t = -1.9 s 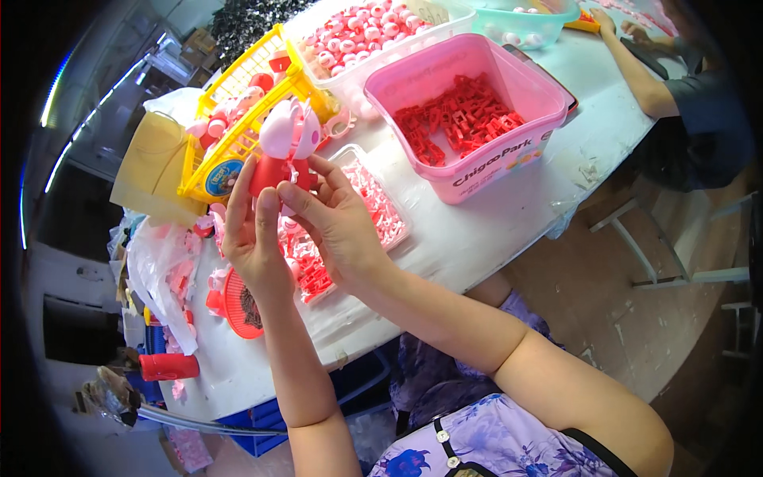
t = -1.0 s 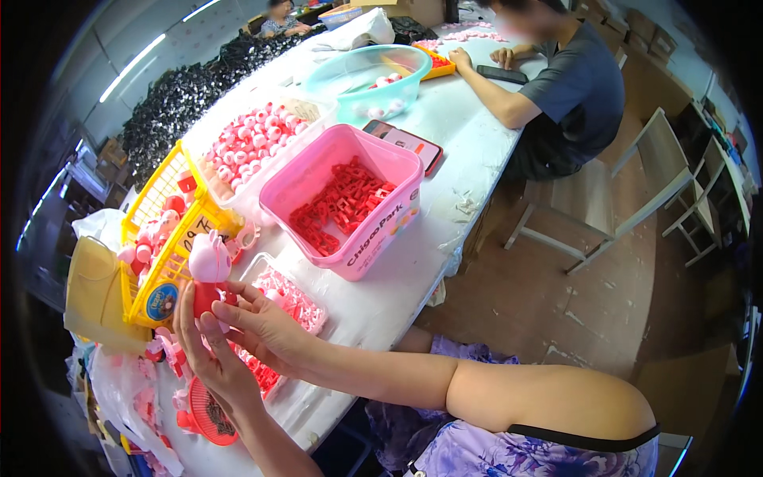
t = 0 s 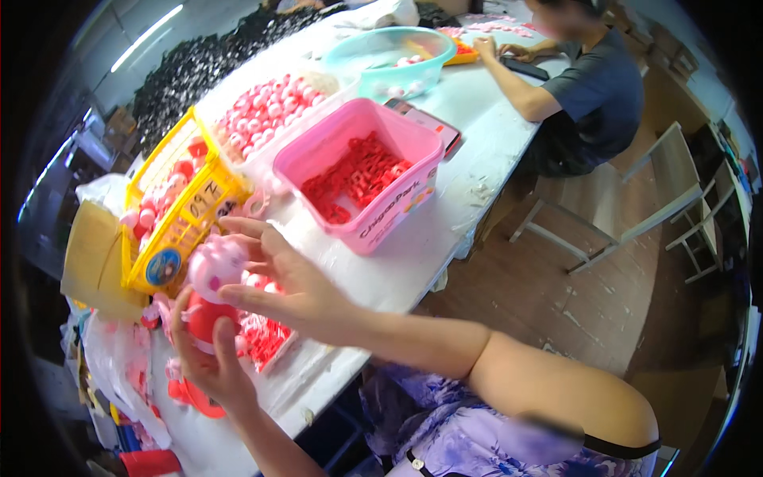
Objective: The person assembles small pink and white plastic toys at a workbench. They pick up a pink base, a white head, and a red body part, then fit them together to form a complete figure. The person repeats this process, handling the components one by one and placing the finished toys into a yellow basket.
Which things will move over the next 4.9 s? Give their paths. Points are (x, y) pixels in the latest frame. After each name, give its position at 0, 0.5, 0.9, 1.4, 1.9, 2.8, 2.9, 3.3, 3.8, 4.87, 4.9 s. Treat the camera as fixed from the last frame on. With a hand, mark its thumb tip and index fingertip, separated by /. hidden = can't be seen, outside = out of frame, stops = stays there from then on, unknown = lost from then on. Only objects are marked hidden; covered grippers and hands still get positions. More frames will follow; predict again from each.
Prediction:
pink pig figure with red body: (215, 293) (407, 411) (446, 421) (447, 423) (444, 418) (444, 419) (443, 418) (441, 419) (439, 419) (444, 408) (446, 406)
left hand: (226, 313)/(188, 290) (413, 425)/(398, 406) (452, 430)/(436, 413) (453, 437)/(433, 416) (450, 435)/(428, 411) (452, 435)/(432, 412) (450, 435)/(430, 412) (445, 433)/(428, 415) (445, 432)/(430, 415) (453, 416)/(440, 404) (454, 414)/(441, 401)
right hand: (225, 299)/(230, 223) (420, 406)/(401, 391) (457, 424)/(442, 410) (457, 423)/(444, 411) (452, 420)/(442, 406) (453, 425)/(442, 409) (452, 423)/(441, 407) (450, 413)/(438, 402) (448, 416)/(437, 403) (449, 409)/(438, 394) (448, 407)/(438, 392)

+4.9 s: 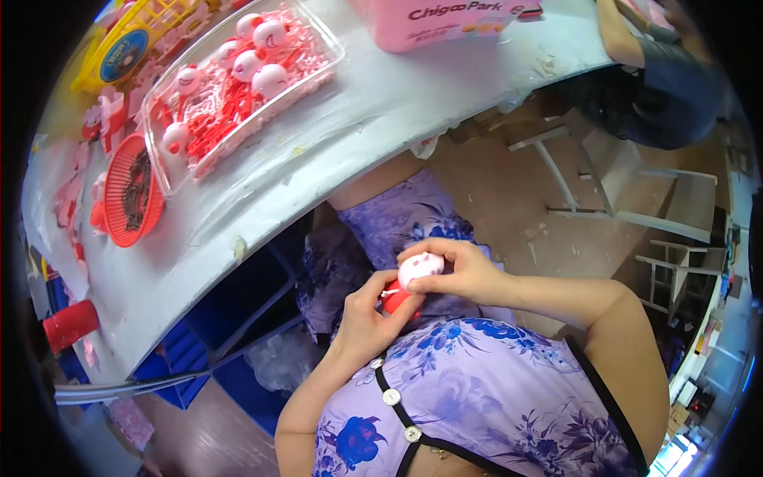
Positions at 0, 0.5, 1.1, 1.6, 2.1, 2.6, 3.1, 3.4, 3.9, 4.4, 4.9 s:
pink pig figure with red body: (410, 284) (419, 283) (421, 298) (422, 298) (421, 284) (430, 274) (426, 268) (405, 274) (413, 298) (420, 300) (414, 291)
left hand: (416, 298)/(405, 276) (426, 300)/(411, 273) (426, 317)/(415, 282) (429, 312)/(418, 286) (425, 303)/(413, 272) (432, 296)/(425, 260) (430, 289)/(428, 263) (421, 293)/(410, 256) (416, 318)/(409, 282) (420, 318)/(413, 292) (397, 306)/(396, 276)
right hand: (415, 287)/(406, 263) (432, 280)/(417, 259) (437, 309)/(427, 281) (436, 303)/(432, 289) (437, 289)/(424, 260) (436, 228)/(402, 234) (425, 240)/(403, 233) (435, 278)/(421, 236) (434, 317)/(422, 269) (433, 318)/(425, 280) (432, 312)/(428, 266)

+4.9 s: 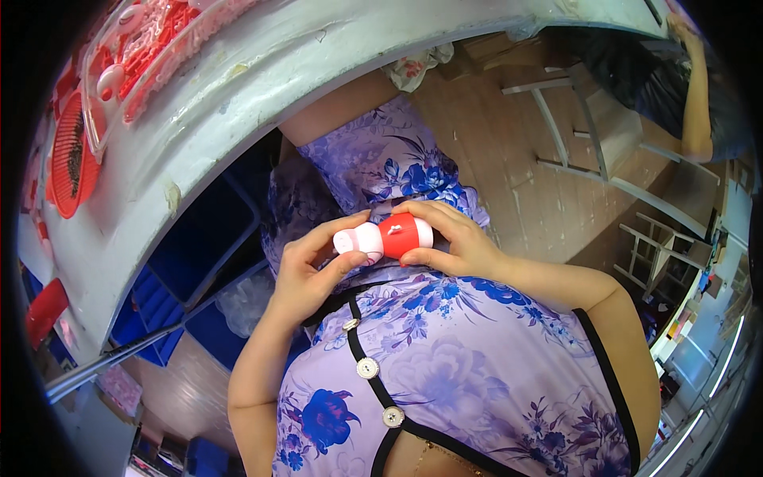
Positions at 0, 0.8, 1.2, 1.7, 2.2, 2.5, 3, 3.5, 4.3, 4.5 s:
pink pig figure with red body: (383, 238) (353, 175) (311, 109) hidden hidden hidden hidden hidden hidden hidden
left hand: (362, 256)/(362, 221) (331, 150)/(327, 129) (281, 32)/(289, 24) unknown
right hand: (404, 264)/(400, 210) (368, 218)/(353, 163) (343, 162)/(319, 88) unknown

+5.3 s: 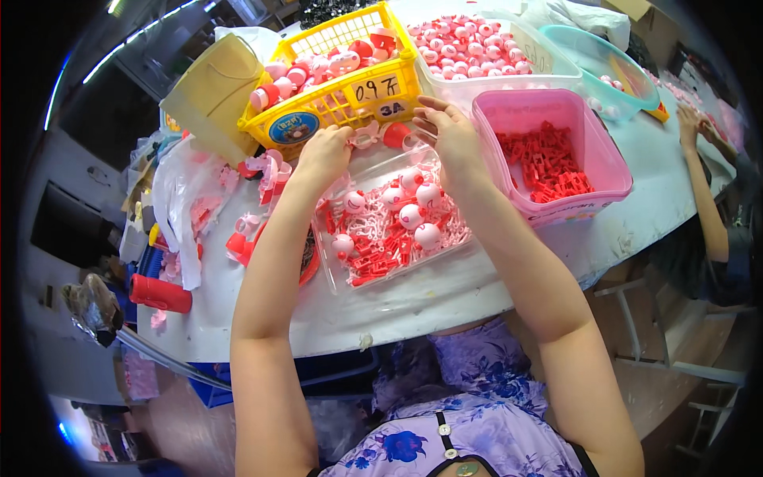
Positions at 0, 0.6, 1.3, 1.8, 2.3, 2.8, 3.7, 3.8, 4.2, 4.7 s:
hollow pink and red pig half-shell: (399, 136) (403, 124) (395, 112) (415, 115) (409, 126) (406, 129) (408, 128) (408, 129) (406, 130) (383, 135)
small red plastic insert: hidden hidden hidden hidden hidden hidden hidden hidden (404, 239) (369, 166)
left hand: (345, 147)/(352, 135) (390, 143)/(390, 131) (374, 128)/(370, 113) (371, 205)/(369, 199) (382, 221)/(385, 209) (359, 203)/(357, 185) (402, 242)/(400, 227) (408, 251)/(404, 237) (400, 259)/(396, 242) (351, 167)/(363, 156)
right hand: (427, 108)/(419, 99) (430, 112)/(424, 103) (387, 118)/(374, 114) (427, 102)/(412, 102) (425, 109)/(412, 112) (423, 114)/(408, 116) (423, 111)/(408, 118) (426, 113)/(408, 119) (421, 113)/(407, 121) (400, 120)/(381, 127)

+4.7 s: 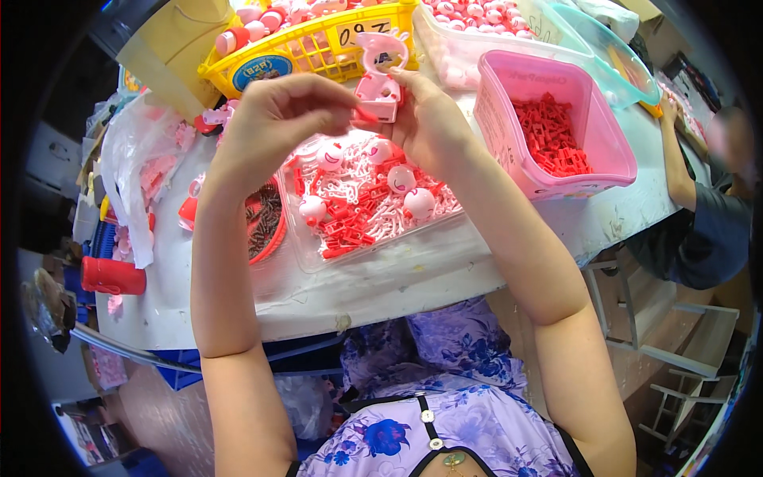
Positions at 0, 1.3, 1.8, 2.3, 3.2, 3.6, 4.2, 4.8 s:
hollow pink and red pig half-shell: (380, 79) (357, 88) (365, 86) (371, 81) (386, 73) hidden hidden hidden
round toy face with red stem: (330, 155) (330, 155) (330, 155) (333, 155) (257, 235) (285, 352) stops
small red plastic insert: (356, 114) (365, 95) (367, 92) (371, 88) hidden hidden hidden hidden
left hand: (335, 115)/(350, 102) (349, 105)/(355, 95) (355, 92)/(365, 70) (339, 162)/(326, 145) (269, 253)/(252, 212) (300, 358)/(277, 343) (290, 354)/(277, 336) (283, 352)/(273, 334)
right hand: (397, 66)/(370, 74) (381, 74)/(349, 85) (392, 73)/(356, 86) (400, 69)/(362, 76) (411, 60)/(385, 57) (410, 53)/(381, 43) (406, 50)/(370, 50) (403, 52)/(365, 53)

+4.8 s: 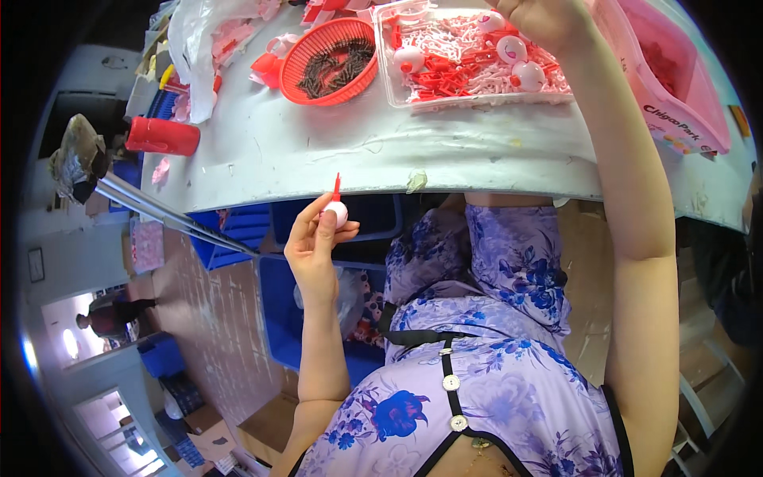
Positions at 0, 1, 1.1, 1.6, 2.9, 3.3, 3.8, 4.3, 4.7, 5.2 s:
round toy face with red stem: (335, 213) (331, 213) (332, 213) (328, 213) (333, 214) (330, 205) (323, 177) (290, 206) (297, 215) (331, 215)
left hand: (331, 214)/(326, 196) (337, 215)/(322, 198) (337, 215)/(322, 199) (335, 218)/(319, 196) (331, 218)/(321, 203) (326, 214)/(314, 185) (337, 191)/(303, 160) (298, 207)/(280, 176) (311, 220)/(289, 203) (341, 216)/(320, 206)

